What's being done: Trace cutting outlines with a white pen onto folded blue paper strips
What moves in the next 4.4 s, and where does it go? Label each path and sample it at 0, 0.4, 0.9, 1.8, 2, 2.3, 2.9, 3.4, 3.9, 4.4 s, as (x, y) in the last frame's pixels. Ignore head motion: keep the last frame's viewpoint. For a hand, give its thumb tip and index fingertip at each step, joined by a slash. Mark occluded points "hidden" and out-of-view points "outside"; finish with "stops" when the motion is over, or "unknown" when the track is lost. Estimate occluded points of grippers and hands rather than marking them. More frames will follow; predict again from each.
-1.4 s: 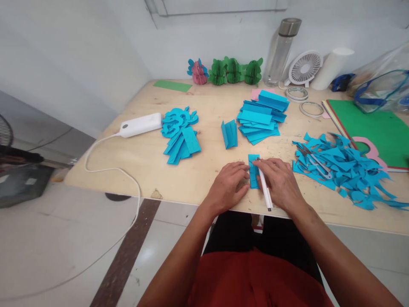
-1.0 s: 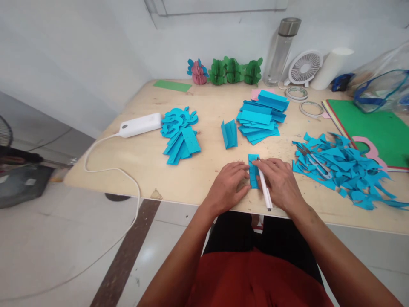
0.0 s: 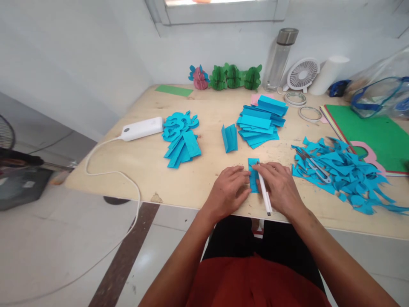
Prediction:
left hand: (248, 189)/(251, 186) (250, 191)/(251, 190) (251, 190)/(252, 189) (251, 191)/(251, 189) (251, 191)/(251, 189) (250, 190)/(251, 188) (250, 191)/(250, 189) (248, 188)/(250, 184) (246, 186)/(250, 183) (251, 190)/(252, 175)

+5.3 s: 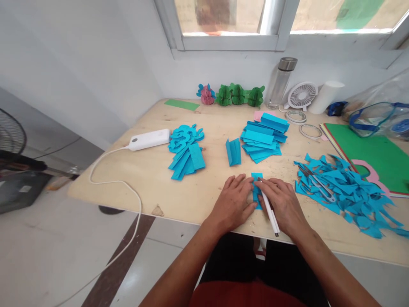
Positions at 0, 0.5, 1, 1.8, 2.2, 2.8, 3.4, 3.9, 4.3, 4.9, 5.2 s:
white pen: (270, 212) (269, 213) (291, 182) (276, 171) (276, 173) (277, 174) (279, 176) (282, 181) (284, 183) (288, 187) (288, 188)
right hand: (261, 196)/(253, 181) (260, 196)/(252, 183) (270, 175)/(263, 175) (259, 172)/(258, 173) (258, 173)/(257, 175) (259, 174)/(258, 176) (263, 177)/(261, 178) (265, 180)/(263, 182) (267, 182)/(265, 184) (268, 185)/(267, 187) (268, 187)/(268, 189)

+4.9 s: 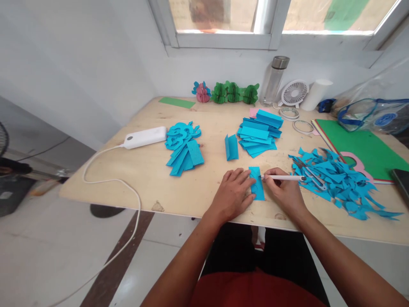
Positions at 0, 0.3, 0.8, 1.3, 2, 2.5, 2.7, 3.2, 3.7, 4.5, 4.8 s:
white pen: (283, 177) (284, 179) (284, 181) (284, 183) (284, 180) (286, 184) (286, 185) (286, 183) (286, 184) (289, 190) (290, 192)
right hand: (265, 176)/(264, 179) (265, 178)/(264, 180) (266, 180)/(265, 182) (265, 183)/(264, 184) (265, 182)/(264, 184) (266, 184)/(265, 186) (266, 184)/(266, 186) (266, 183)/(265, 185) (266, 184)/(265, 187) (269, 187)/(267, 190) (269, 188)/(268, 192)

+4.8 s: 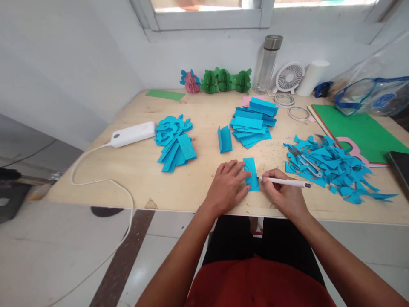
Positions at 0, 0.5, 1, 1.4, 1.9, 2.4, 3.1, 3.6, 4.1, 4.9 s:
white pen: (284, 182) (285, 184) (285, 192) (281, 196) (280, 196) (284, 195) (280, 196) (279, 198) (281, 199) (284, 197)
right hand: (263, 179)/(263, 182) (264, 181)/(263, 184) (262, 185)/(258, 184) (261, 189)/(255, 185) (261, 189)/(255, 185) (259, 191)/(256, 192) (256, 192)/(253, 195) (255, 193)/(254, 195) (257, 193)/(255, 194) (261, 192)/(259, 194)

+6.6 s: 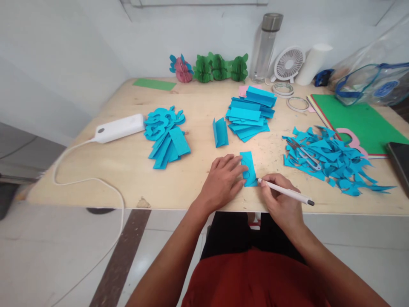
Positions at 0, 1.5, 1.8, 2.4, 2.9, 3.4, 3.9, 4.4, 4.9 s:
white pen: (285, 191) (284, 184) (284, 184) (280, 188) (289, 179) (285, 181) (285, 181) stops
right hand: (264, 183)/(262, 185) (264, 176)/(262, 179) (264, 177)/(261, 179) (262, 179)/(256, 176) (266, 175)/(261, 174) (264, 175)/(259, 175) (263, 175)/(260, 177) (263, 177)/(260, 180) (265, 178)/(262, 182)

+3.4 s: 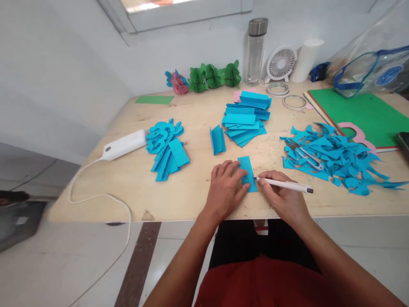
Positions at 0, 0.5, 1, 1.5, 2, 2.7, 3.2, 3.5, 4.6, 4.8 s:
white pen: (284, 184) (284, 184) (286, 184) (287, 184) (287, 184) (287, 185) (287, 185) (288, 185) (287, 192) (287, 192)
right hand: (262, 180)/(257, 180) (261, 180)/(258, 182) (262, 181)/(259, 185) (263, 183)/(261, 187) (262, 184)/(261, 189) (262, 185)/(260, 189) (262, 183)/(260, 187) (263, 183)/(261, 186) (262, 188)/(258, 190) (261, 189)/(258, 191)

